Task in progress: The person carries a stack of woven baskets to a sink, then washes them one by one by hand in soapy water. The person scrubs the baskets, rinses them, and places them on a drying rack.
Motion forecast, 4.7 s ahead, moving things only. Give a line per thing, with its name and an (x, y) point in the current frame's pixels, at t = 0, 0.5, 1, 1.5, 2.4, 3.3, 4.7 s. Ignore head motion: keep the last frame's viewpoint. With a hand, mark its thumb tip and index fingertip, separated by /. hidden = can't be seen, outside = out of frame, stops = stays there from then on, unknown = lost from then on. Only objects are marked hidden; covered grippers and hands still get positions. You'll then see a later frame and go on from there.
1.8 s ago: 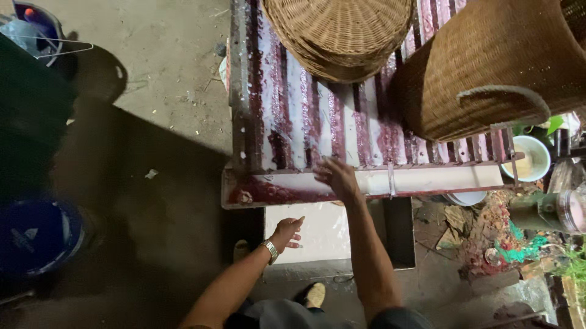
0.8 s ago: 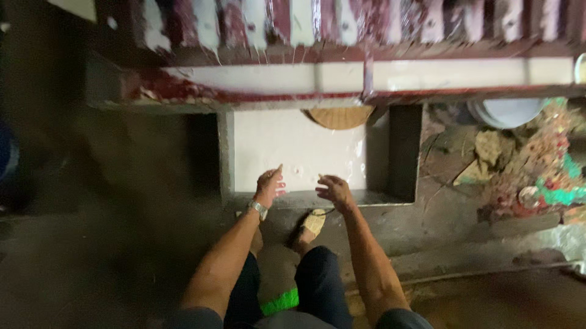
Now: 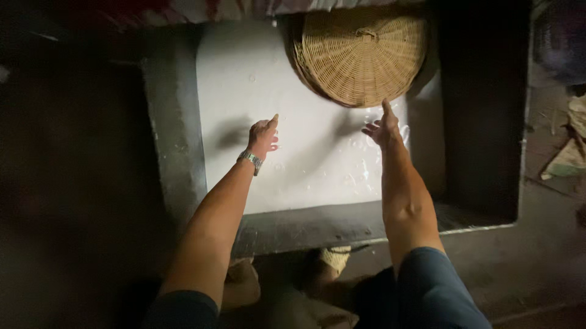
stack of round woven basket lids: (361, 53) (354, 59) (342, 79) (303, 173) (292, 159) (292, 160) (303, 162)
left hand: (277, 117)/(276, 126) (272, 97)/(270, 105) (253, 94)/(250, 103) (276, 133)/(247, 115) (272, 145)/(237, 125) (268, 148)/(254, 146) (288, 85)/(276, 67)
right hand: (387, 99)/(385, 111) (384, 79)/(374, 73) (367, 98)/(358, 98) (367, 140)/(383, 120) (323, 187)/(305, 140) (305, 131)/(313, 92) (361, 86)/(349, 75)

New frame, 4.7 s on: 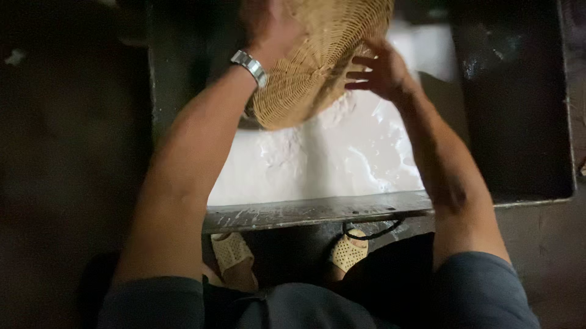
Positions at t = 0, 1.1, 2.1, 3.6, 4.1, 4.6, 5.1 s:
stack of round woven basket lids: (316, 59) (323, 119) (326, 118) (326, 118) (325, 119) (302, 90) (352, 99)
left hand: (298, 30)/(285, 7) (312, 178)/(323, 170) (304, 172)/(313, 123) (283, 121)/(275, 136) (282, 118)/(285, 117) (287, 42)/(278, 30) (381, 71)/(353, 19)
right hand: (378, 33)/(362, 39) (387, 103)/(383, 107) (349, 174)/(339, 126) (349, 149)/(365, 99) (351, 150)/(364, 99) (323, 131)/(332, 85) (419, 57)/(395, 67)

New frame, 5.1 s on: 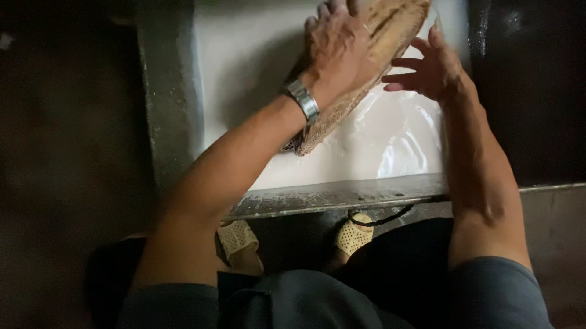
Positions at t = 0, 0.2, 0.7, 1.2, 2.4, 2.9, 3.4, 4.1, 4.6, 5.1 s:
stack of round woven basket lids: (359, 78) (374, 80) (359, 80) (366, 83) (335, 81) (331, 80) (335, 64) (331, 77) stops
left hand: (393, 46)/outside (405, 87)/outside (380, 65)/outside (367, 81)/(354, 7) (306, 84)/(290, 15) (297, 78)/(275, 22) (298, 71)/(271, 2) (293, 81)/(267, 2) stops
right hand: (435, 28)/(406, 40) (443, 24)/(409, 27) (424, 28)/(403, 17) (417, 70)/outside unknown

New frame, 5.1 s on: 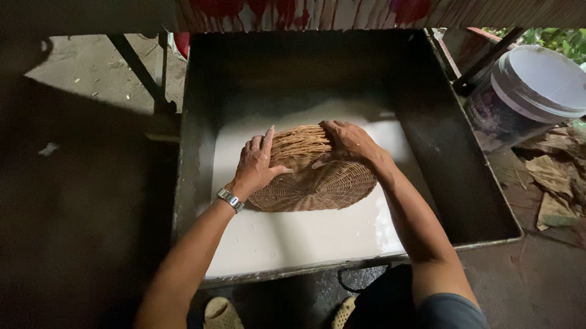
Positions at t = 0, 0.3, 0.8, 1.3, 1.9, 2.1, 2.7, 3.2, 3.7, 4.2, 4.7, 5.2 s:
stack of round woven basket lids: (311, 169) (312, 168) (311, 166) (313, 166) (305, 166) (303, 153) (329, 122) (353, 70) outside outside outside outside
left hand: (288, 172)/(269, 127) (287, 172)/(269, 127) (288, 174)/(270, 127) (283, 173)/(269, 128) (285, 179)/(270, 133) (283, 173)/(267, 124) (237, 179)/(288, 204) (196, 130)/(294, 122) (166, 25)/(304, 80) (3, 172)/(151, 205) outside/(45, 283) outside/(7, 271)
right hand: (321, 161)/(324, 125) (322, 159)/(324, 122) (329, 152)/(324, 124) (333, 149)/(327, 122) (323, 165)/(328, 139) (322, 161)/(327, 134) (353, 145)/(363, 117) (422, 80)/(432, 5) outside outside outside outside

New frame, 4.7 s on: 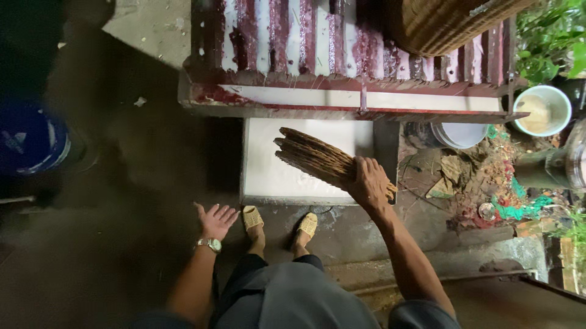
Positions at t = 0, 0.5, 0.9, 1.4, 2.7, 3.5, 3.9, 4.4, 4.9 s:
stack of round woven basket lids: (330, 163) (323, 160) (320, 159) (331, 161) (321, 163) (342, 170) (344, 174) (345, 171) (343, 175)
left hand: (194, 203)/(219, 204) (182, 199)/(209, 200) (166, 201)/(194, 201) (160, 197)/(189, 193) (106, 171)/(142, 168) (105, 258)/(134, 239) (107, 278)/(139, 254) (110, 282)/(141, 257) (109, 288)/(139, 261)
right hand: (339, 180)/(356, 158) (328, 178)/(350, 156) (329, 174)/(349, 154) (336, 172)/(356, 153) (328, 168)/(347, 159) (352, 175)/(364, 165) (357, 175)/(365, 165) stops

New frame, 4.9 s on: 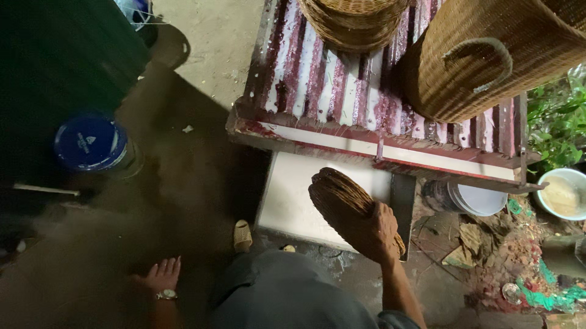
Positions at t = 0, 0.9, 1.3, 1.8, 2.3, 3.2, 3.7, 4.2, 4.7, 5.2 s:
stack of round woven basket lids: (353, 212) (351, 210) (352, 210) (336, 210) (332, 210) (383, 146) hidden hidden hidden outside
left hand: (126, 275)/(156, 260) (132, 276)/(156, 262) (125, 281)/(153, 263) (113, 267)/(137, 251) (120, 241)/(122, 229) (129, 227)/(123, 226) (108, 218)/(101, 214) (88, 148)/(80, 143) (110, 96)/(103, 95) (98, 23)/(111, 50)
right hand: (369, 212)/(375, 203) (367, 212)/(374, 204) (369, 212)/(376, 205) (346, 211)/(359, 206) (348, 213)/(361, 213) (427, 147)/(448, 141) unknown

